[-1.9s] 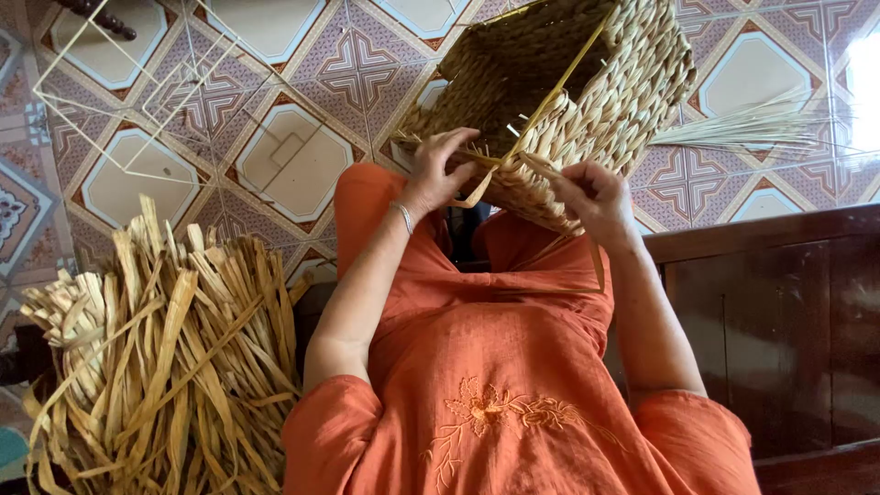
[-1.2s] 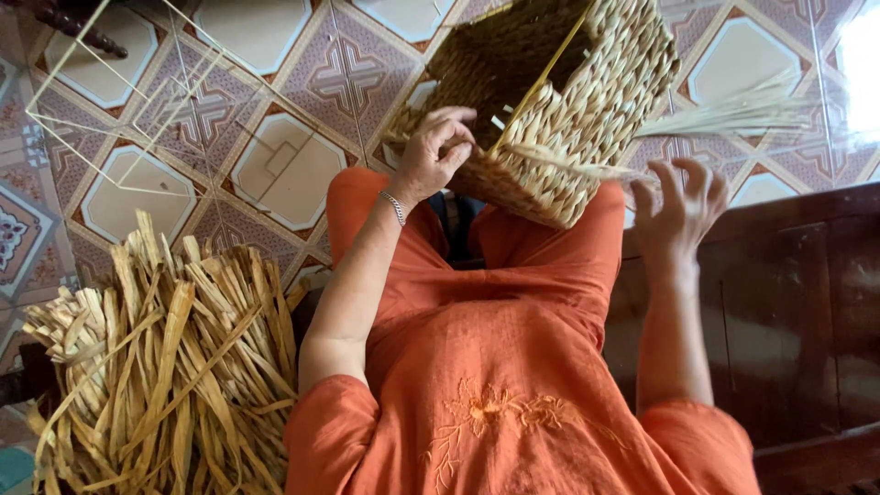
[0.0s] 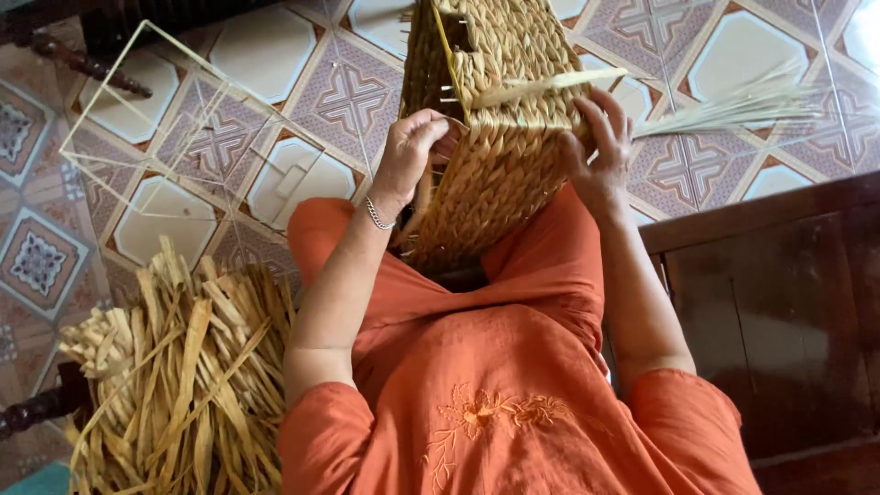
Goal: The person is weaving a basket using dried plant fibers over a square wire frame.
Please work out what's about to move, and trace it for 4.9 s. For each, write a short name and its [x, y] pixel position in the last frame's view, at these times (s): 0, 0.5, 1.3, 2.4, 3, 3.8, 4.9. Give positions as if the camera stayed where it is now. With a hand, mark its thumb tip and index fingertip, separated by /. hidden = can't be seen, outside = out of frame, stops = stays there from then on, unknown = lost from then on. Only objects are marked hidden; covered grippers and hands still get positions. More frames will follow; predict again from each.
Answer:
woven rectangular basket: [492, 131] [501, 119] [508, 117] [521, 113] [517, 116] stops
long dried fiber strand: [424, 193] [454, 129] [335, 76] [405, 97] [414, 97] [414, 93] [536, 118]
left hand: [445, 125]/[457, 133] [450, 129]/[444, 137] [321, 79]/[298, 74] [490, 54]/[492, 57] [522, 103]/[529, 97] [526, 107]/[533, 97] [515, 108]/[519, 98]
right hand: [566, 136]/[578, 102] [512, 135]/[522, 85] [552, 110]/[576, 76] [556, 123]/[571, 89] [550, 128]/[576, 110] [545, 127]/[555, 116] [599, 196]/[611, 198]

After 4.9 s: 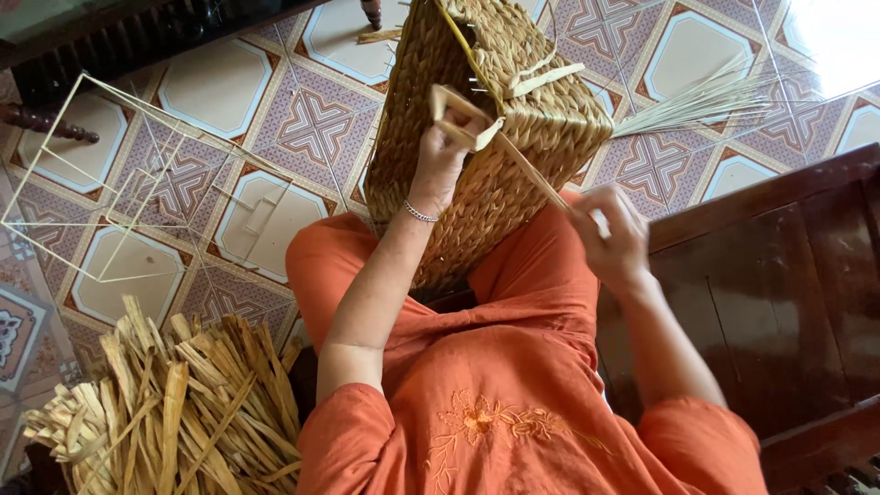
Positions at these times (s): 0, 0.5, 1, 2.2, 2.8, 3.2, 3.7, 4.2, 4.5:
long dried fiber strand: [502, 142] [543, 197] [552, 233] [380, 127] [395, 101] [374, 115] [391, 128] [393, 112] [508, 170]
left hand: [480, 133]/[483, 122] [490, 141]/[485, 105] [502, 141]/[500, 134] [465, 116]/[475, 120] [351, 78]/[320, 63] [326, 93]/[319, 101] [480, 144]/[478, 129] [489, 144]/[491, 122] [482, 141]/[481, 132]
right hand: [571, 211]/[583, 211] [620, 303]/[630, 301] [598, 281]/[608, 241] [511, 135]/[524, 94] [509, 153]/[534, 97] [511, 155]/[536, 105] [516, 156]/[545, 132] [513, 163]/[518, 161] [561, 253]/[564, 251]

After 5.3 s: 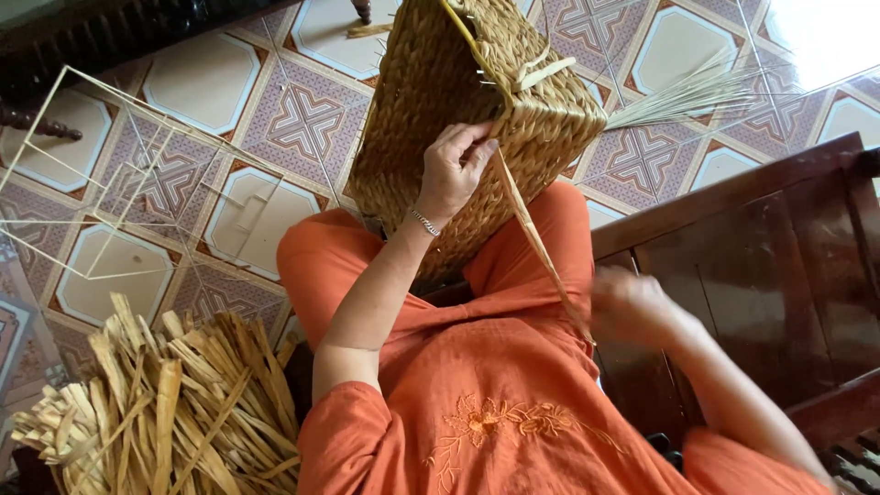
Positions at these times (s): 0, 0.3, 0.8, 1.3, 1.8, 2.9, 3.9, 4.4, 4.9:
woven rectangular basket: [470, 135] [467, 131] [462, 135] [486, 140] [490, 147] [478, 132] [483, 140] [480, 151] [478, 151]
long dried fiber strand: [536, 241] [529, 250] [492, 168] [501, 167] [502, 173] [504, 175] [390, 82] [378, 100] [402, 139]
left hand: [495, 141]/[492, 126] [482, 143]/[478, 134] [477, 141]/[466, 147] [506, 175]/[499, 150] [441, 201]/[436, 179] [470, 199]/[465, 149] [388, 74]/[382, 71] [333, 88]/[306, 64] [465, 135]/[471, 132]
right hand: [590, 311]/[589, 294] [489, 181]/[492, 180] [494, 185]/[507, 191] [504, 194]/[515, 199] [501, 199]/[513, 202] [495, 211]/[512, 210] [491, 162]/[516, 96] [502, 154]/[523, 97] [509, 155]/[529, 97]

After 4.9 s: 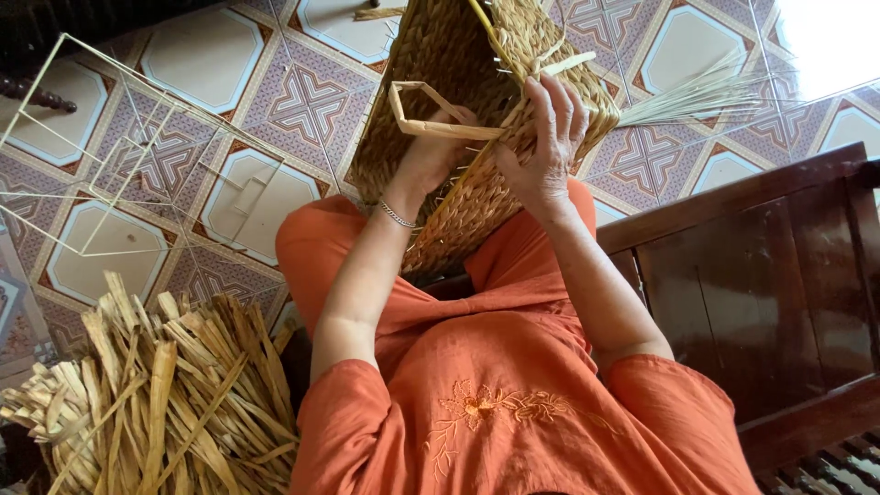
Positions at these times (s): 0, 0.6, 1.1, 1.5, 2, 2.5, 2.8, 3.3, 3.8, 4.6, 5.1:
long dried fiber strand: [401, 121] [405, 138] [402, 119] [412, 117] [526, 207] [534, 222] [512, 235] [458, 219] [411, 73] [411, 94] [414, 102]
left hand: [466, 120]/[472, 118] [490, 136]/[487, 126] [478, 132]/[485, 125] [482, 138]/[484, 123] [473, 136]/[481, 126] [486, 143]/[489, 134] [483, 139]/[484, 132] [482, 128]/[480, 121] [416, 59]/[386, 49] [426, 83]/[456, 109] [483, 124]/[479, 107]
right hand: [509, 141]/[532, 81] [507, 144]/[532, 104] [502, 150]/[507, 144] [506, 163]/[514, 167] [593, 297]/[583, 283] [515, 207]/[525, 185] [490, 195]/[505, 210] [495, 161]/[502, 158] [501, 141]/[560, 70] stops

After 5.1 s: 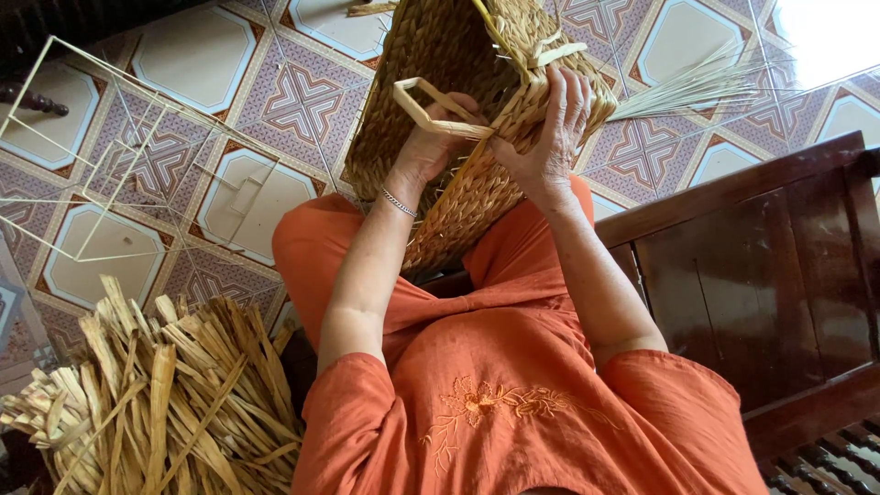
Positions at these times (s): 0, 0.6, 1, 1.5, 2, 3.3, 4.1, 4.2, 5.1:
woven rectangular basket: [474, 131] [476, 127] [475, 127] [477, 126] [476, 123] [468, 113] [478, 118] stops
long dried fiber strand: [406, 102] [406, 102] [418, 98] [510, 184] [522, 213] [484, 197] [461, 194] [420, 176] [387, 66]
left hand: [475, 123]/[471, 105] [482, 128]/[487, 110] [474, 130]/[483, 125] [482, 142]/[480, 113] [489, 147]/[487, 130] [459, 102]/[456, 80] [487, 120]/[476, 95] [463, 95]/[465, 84] [356, 59]/[328, 27]
right hand: [500, 138]/[554, 67] [495, 139]/[555, 71] [491, 147]/[504, 146] [561, 259]/[555, 254] [567, 304]/[564, 293] [473, 170]/[484, 185] [478, 169]/[491, 186] [504, 104]/[520, 79] [501, 113]/[559, 17]

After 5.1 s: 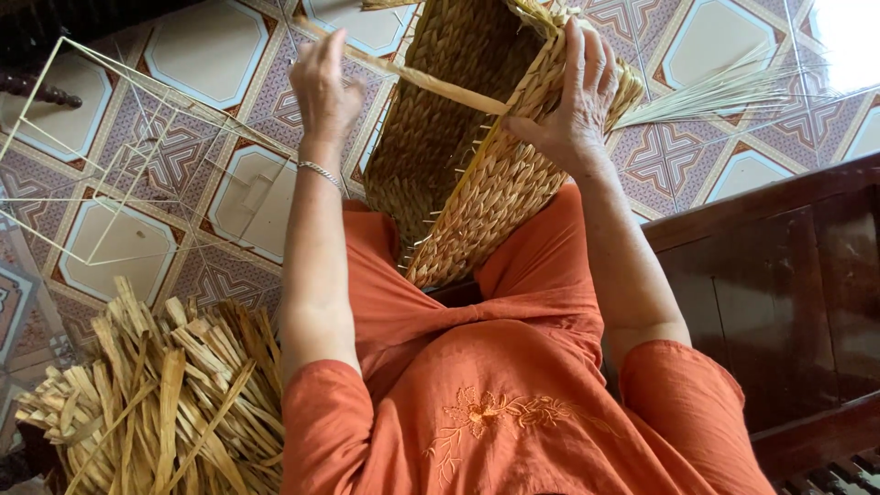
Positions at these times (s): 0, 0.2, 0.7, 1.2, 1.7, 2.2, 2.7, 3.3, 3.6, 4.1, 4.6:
long dried fiber strand: [401, 73] [401, 74] [416, 91] [425, 85] [423, 106] [512, 156] [542, 177] [557, 186] [543, 172] [526, 198] [489, 197]
left hand: [371, 66]/[345, 34] [355, 58]/[368, 85] [486, 117]/[482, 97] [498, 113]/[490, 94] [478, 106]/[491, 105] [481, 120]/[487, 105] [490, 132]/[493, 120] [499, 123]/[495, 122] [494, 115]/[487, 115] [497, 116]/[494, 116] [492, 113]/[488, 107]
right hand: [514, 121]/[575, 28] [519, 118]/[578, 27] [521, 120]/[579, 31] [518, 120]/[578, 32] [502, 128]/[516, 122] [555, 205]/[562, 201] [621, 252]/[630, 250] [595, 204]/[601, 202] [514, 142]/[532, 144] [510, 159]/[516, 170] [527, 131]/[527, 143]

